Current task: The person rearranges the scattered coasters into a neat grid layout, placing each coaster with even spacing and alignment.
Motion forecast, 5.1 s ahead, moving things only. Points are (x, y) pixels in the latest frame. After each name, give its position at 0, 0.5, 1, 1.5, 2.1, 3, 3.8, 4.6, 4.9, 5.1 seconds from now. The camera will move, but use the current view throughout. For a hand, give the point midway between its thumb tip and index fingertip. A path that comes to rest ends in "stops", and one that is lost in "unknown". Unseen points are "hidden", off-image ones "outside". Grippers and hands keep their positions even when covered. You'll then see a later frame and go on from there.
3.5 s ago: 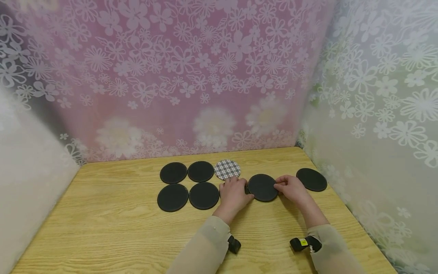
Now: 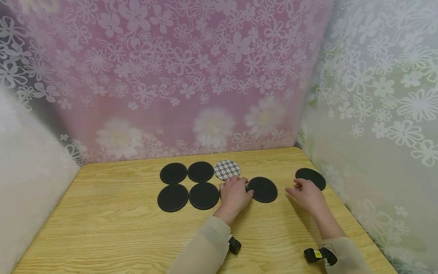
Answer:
round black coaster: (311, 180) (311, 180) (311, 179) (310, 179) (310, 179) (309, 181) (307, 189) (308, 197) (307, 200) (307, 201)
left hand: (255, 186) (261, 183) (271, 179) (280, 179) (284, 180) (285, 181) (291, 190) (295, 204) (298, 207) (298, 208)
right hand: (294, 184) (311, 183) (316, 182) (318, 181) (318, 182) (318, 186) (319, 185) (317, 197) stops

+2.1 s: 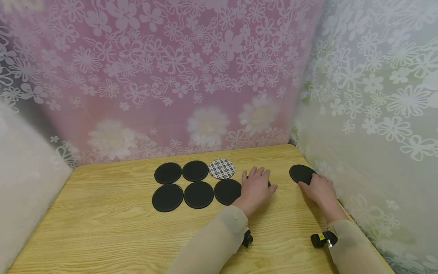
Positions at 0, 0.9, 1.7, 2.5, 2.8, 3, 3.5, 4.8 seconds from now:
round black coaster: (304, 176) (302, 178) (301, 186) (302, 194) (300, 197) (301, 198) (300, 198) (286, 185)
left hand: (278, 177) (279, 179) (285, 187) (289, 201) (292, 205) (292, 205) (292, 205) (277, 186)
right hand: (312, 179) (312, 182) (313, 182) (310, 194) (311, 195) (311, 196) (315, 195) (302, 180)

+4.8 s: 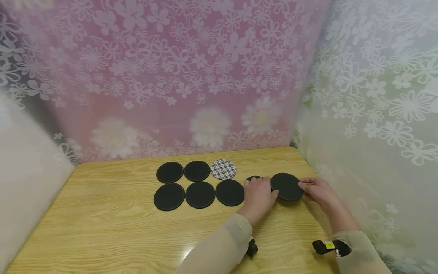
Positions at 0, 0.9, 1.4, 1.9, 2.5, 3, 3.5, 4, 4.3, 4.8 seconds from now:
round black coaster: (287, 186) (269, 179) (261, 172) (257, 168) (252, 164) (250, 163) stops
left hand: (279, 187) (261, 179) (254, 173) (249, 170) (246, 165) stops
right hand: (304, 181) (285, 173) (276, 168) (271, 163) (266, 160) (265, 159) (265, 159) (261, 163) stops

